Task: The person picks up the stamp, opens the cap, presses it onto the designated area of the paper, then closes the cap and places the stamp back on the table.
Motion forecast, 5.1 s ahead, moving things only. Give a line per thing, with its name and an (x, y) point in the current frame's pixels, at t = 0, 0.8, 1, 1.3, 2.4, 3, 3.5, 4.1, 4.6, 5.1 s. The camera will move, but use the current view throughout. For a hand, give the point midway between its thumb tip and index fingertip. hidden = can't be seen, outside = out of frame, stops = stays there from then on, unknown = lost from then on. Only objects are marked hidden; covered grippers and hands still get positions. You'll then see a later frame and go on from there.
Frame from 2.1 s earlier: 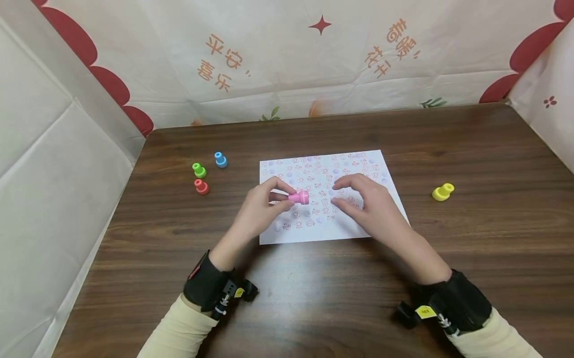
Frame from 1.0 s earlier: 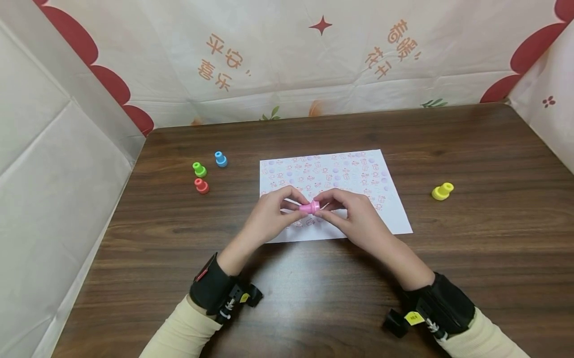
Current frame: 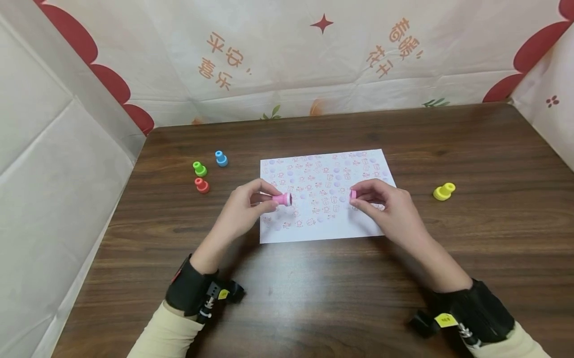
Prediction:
pink stamp: (283, 200) (299, 198) (304, 199) (317, 201) (346, 213) hidden hidden hidden hidden hidden
pink stamp cap: (353, 196) (368, 199) (371, 199) (371, 201) (378, 197) stops
left hand: (289, 200) (304, 197) (309, 197) (324, 200) (356, 212) stops
right hand: (360, 197) (376, 200) (378, 201) (379, 202) (386, 198) stops

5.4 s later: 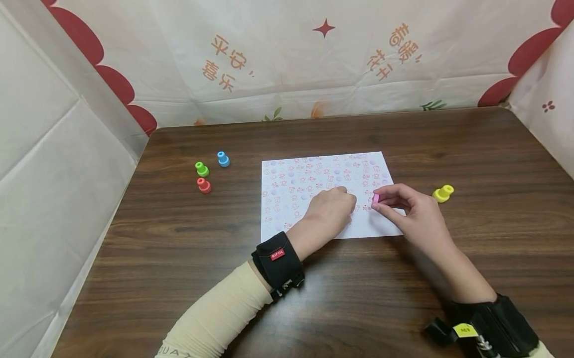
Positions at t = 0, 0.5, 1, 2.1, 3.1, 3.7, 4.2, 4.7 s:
pink stamp: hidden hidden (348, 203) (328, 205) (329, 213) (328, 218) (332, 221) (350, 206)
pink stamp cap: (375, 200) (376, 201) (378, 199) (347, 207) (340, 212) (339, 219) (344, 223) (362, 208)
left hand: (359, 213) (360, 213) (360, 204) (339, 205) (341, 214) (342, 221) (343, 222) (334, 208)
right hand: (383, 202) (384, 203) (386, 200) (355, 210) (347, 215) (343, 220) (343, 220) (360, 208)

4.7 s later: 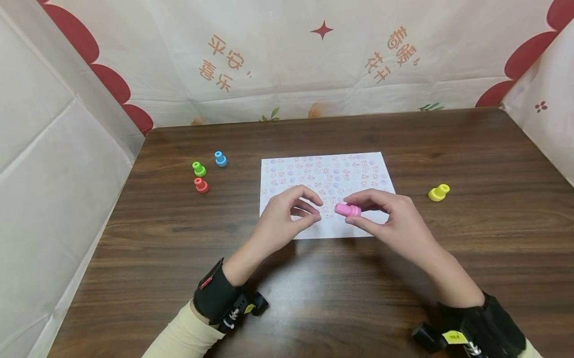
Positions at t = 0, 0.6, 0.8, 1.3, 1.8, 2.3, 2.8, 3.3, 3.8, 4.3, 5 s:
pink stamp: (345, 210) (373, 194) (388, 188) (421, 178) (425, 185) (419, 190) (415, 195) (414, 200) (412, 204) stops
pink stamp cap: (357, 212) (383, 199) (396, 193) (425, 185) (421, 190) (415, 196) (411, 200) (408, 205) stops
left hand: (329, 211) (299, 198) (286, 193) (258, 186) (242, 186) (239, 187) (237, 188) unknown
right hand: (354, 212) (382, 197) (395, 191) (426, 179) (432, 184) (426, 191) (422, 194) (418, 200) (417, 203) stops

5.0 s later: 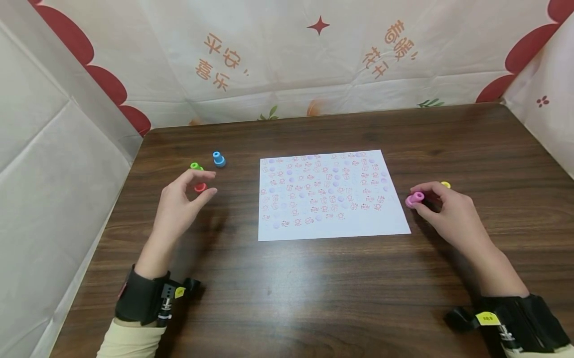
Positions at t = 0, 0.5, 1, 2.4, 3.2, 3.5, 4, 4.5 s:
red stamp: (200, 186) (200, 186) (199, 185) (200, 194) (210, 184) (218, 181) (242, 185) (257, 193)
red stamp cap: (201, 190) (201, 190) (203, 190) (205, 197) (218, 184) (226, 180) (250, 184) (267, 192)
left hand: (222, 182) (211, 179) (209, 180) (205, 192) (216, 184) (222, 182) (247, 187) (263, 195)
right hand: (421, 199) (422, 197) (421, 194) (422, 195) (420, 191) (416, 189) (403, 187) (388, 194)

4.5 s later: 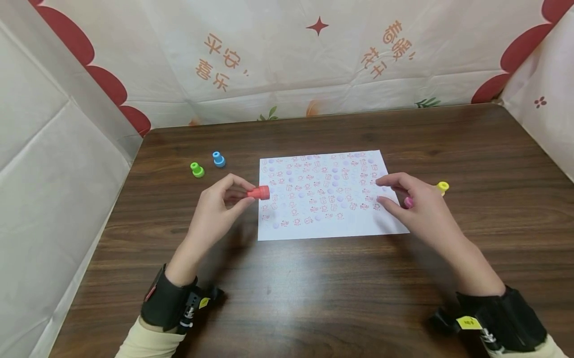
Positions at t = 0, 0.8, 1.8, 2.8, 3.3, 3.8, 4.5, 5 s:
red stamp: (257, 193) (280, 204) (303, 218) (305, 222) (281, 214) (278, 208) (322, 204) (347, 205)
red stamp cap: (266, 192) (289, 203) (312, 218) (314, 221) (340, 208) (353, 207) (372, 206) (380, 205)
left hand: (262, 195) (285, 206) (308, 219) (312, 224) (288, 217) (281, 209) (331, 203) (359, 204)
right hand: (387, 194) (359, 204) (324, 218) (322, 224) (344, 214) (359, 211) (381, 211) (389, 209)

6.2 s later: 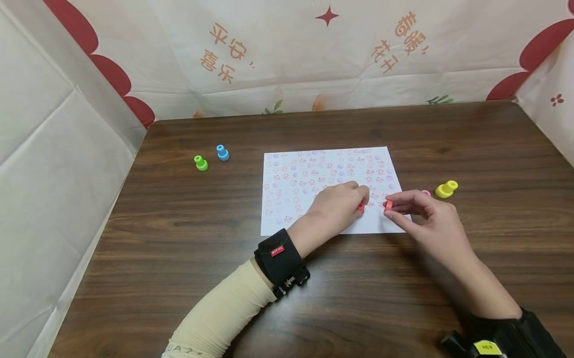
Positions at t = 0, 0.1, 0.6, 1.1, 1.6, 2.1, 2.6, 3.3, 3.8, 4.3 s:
red stamp: (361, 208) (362, 209) (362, 211) (363, 212) (362, 212) (362, 212) (362, 211) (360, 205) (348, 209) (336, 214)
red stamp cap: (388, 205) (388, 205) (389, 206) (389, 205) (389, 206) (389, 207) (387, 206) (382, 205) (363, 208) (348, 214)
left hand: (372, 208) (372, 208) (372, 206) (373, 204) (374, 205) (373, 206) (373, 205) (372, 207) (356, 211) (345, 216)
right hand: (397, 210) (397, 210) (397, 210) (398, 211) (397, 211) (397, 213) (396, 211) (391, 210) (370, 212) (355, 216)

